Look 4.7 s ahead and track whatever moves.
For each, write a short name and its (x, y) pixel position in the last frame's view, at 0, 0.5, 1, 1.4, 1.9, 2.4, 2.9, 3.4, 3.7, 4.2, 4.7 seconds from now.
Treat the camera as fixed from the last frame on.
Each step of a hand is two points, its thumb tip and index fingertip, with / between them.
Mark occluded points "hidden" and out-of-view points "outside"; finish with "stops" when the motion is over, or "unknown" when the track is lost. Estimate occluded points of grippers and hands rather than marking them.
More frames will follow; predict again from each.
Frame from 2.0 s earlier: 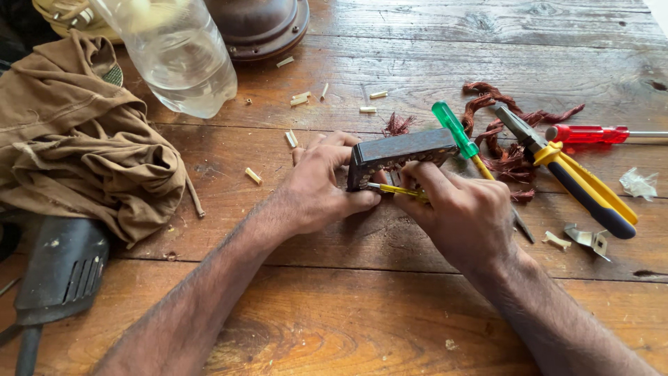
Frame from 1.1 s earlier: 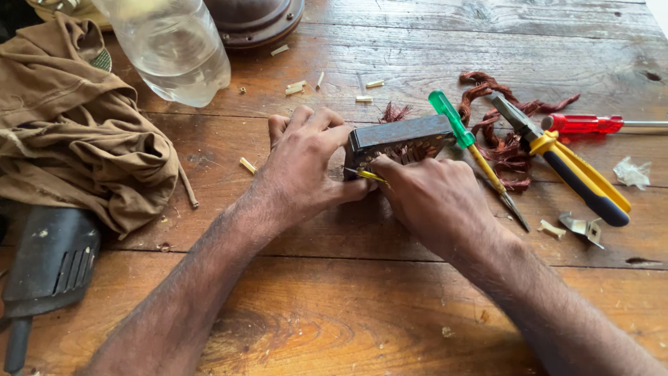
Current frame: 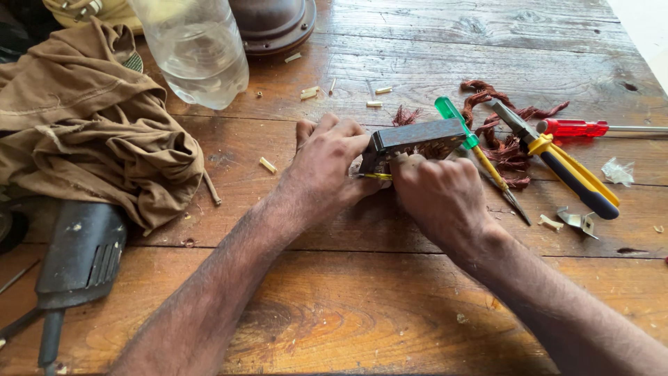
small yellow tester screwdriver: (387, 178) (445, 193) (450, 193) (445, 184) (440, 183) (417, 175) (435, 191) stops
left hand: (377, 189)/(379, 150) (394, 183)/(390, 163) (397, 180)/(389, 155) (402, 181)/(399, 110) (405, 179)/(397, 94) (403, 183)/(396, 96) (405, 191)/(390, 95) (400, 182)/(391, 97) stops
right hand: (404, 167)/(411, 171) (427, 183)/(438, 159) (435, 196)/(452, 166) (437, 195)/(434, 171) (434, 193)/(428, 169) (429, 200)/(424, 177) (433, 207)/(428, 185) (428, 202)/(427, 183) (427, 201)/(426, 183) (428, 196)/(428, 179) (427, 203)/(426, 185)

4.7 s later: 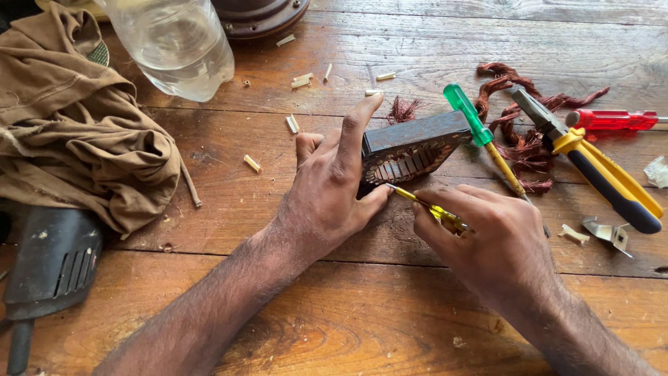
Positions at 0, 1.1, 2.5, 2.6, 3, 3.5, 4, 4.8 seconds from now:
small yellow tester screwdriver: (430, 208) (410, 192) (414, 184) (414, 182) (401, 174) (396, 166) (394, 164) (401, 164)
left hand: (390, 192)/(373, 96) (391, 189)/(377, 97) (390, 188)/(377, 103) (388, 188)/(378, 104) (381, 190)/(377, 107) (383, 187)/(384, 106) (386, 189)/(381, 98) (382, 155)/(388, 142)
right hand: (416, 217)/(418, 195) (419, 214)/(419, 191) (396, 191)/(397, 169) (395, 188)/(397, 170) (389, 179)/(407, 163) (392, 173)/(405, 154) (390, 172)/(406, 151) (396, 171)/(415, 151)

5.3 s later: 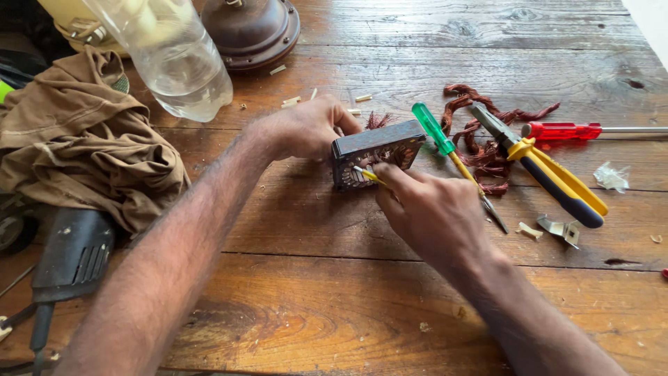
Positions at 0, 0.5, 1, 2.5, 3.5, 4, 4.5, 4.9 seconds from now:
small yellow tester screwdriver: (374, 178) (415, 163) (419, 163) (410, 163) stops
left hand: (364, 162)/(368, 153) (363, 161)/(362, 155) (370, 150)/(365, 145) (342, 113)/(360, 143) (346, 108)/(359, 144) (346, 109)/(359, 146) (345, 123)/(359, 164) (343, 116)/(355, 161)
right hand: (377, 189)/(381, 177) (404, 158)/(390, 121) (403, 160)/(391, 121) (396, 162)/(384, 119) stops

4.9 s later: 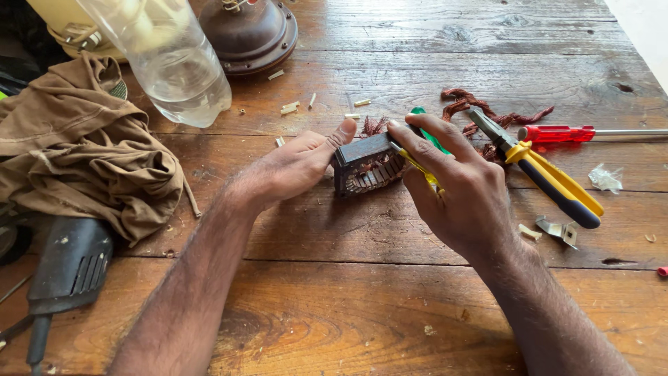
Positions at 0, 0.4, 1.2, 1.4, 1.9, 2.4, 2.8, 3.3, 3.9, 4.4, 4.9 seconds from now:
small yellow tester screwdriver: (419, 166) (420, 167) (419, 167) (419, 168) (417, 168) (415, 167) (417, 170) (420, 170) (422, 172) (417, 169) (476, 153)
left hand: (349, 122)/(359, 166) (334, 112)/(344, 153) (347, 117)/(346, 152) (342, 110)/(345, 138) (344, 116)/(353, 134) (345, 110)/(355, 136) (366, 152)/(361, 165) (368, 169)/(363, 162) (370, 158)/(364, 160) (357, 121)/(356, 133) (341, 114)/(342, 157)
right hand: (406, 167)/(393, 123) (407, 168)/(393, 124) (406, 167)/(394, 121) (406, 168)/(395, 123) (404, 166)/(392, 122) (403, 166)/(389, 121) (404, 166)/(391, 121) (408, 168)/(397, 122) (409, 170)/(397, 125) (406, 169)/(392, 123) (428, 158)/(441, 143)

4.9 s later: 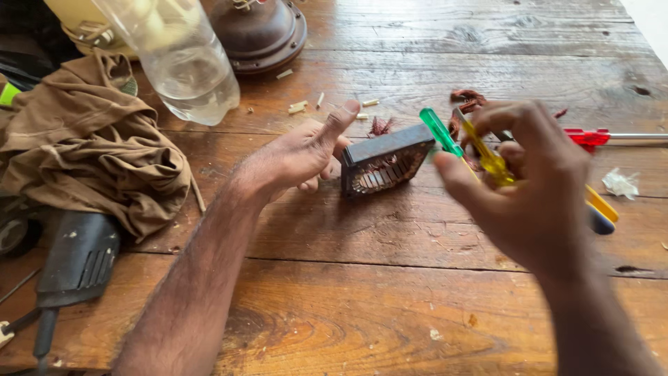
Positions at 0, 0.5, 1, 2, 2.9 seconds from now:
dark metal motor stator with copper windings: (385, 160) (394, 155) (404, 150) stops
small yellow tester screwdriver: (486, 155) (440, 198) (432, 201) (427, 201) (426, 192)
left hand: (348, 113)/(348, 158) (384, 200)/(404, 111) (400, 202)/(403, 121) (397, 194)/(398, 122) (390, 199)/(400, 127)
right hand: (437, 159)/(450, 143) (437, 175)/(437, 172) (412, 205)/(409, 188) (406, 200)/(408, 184) (412, 198)/(412, 177)

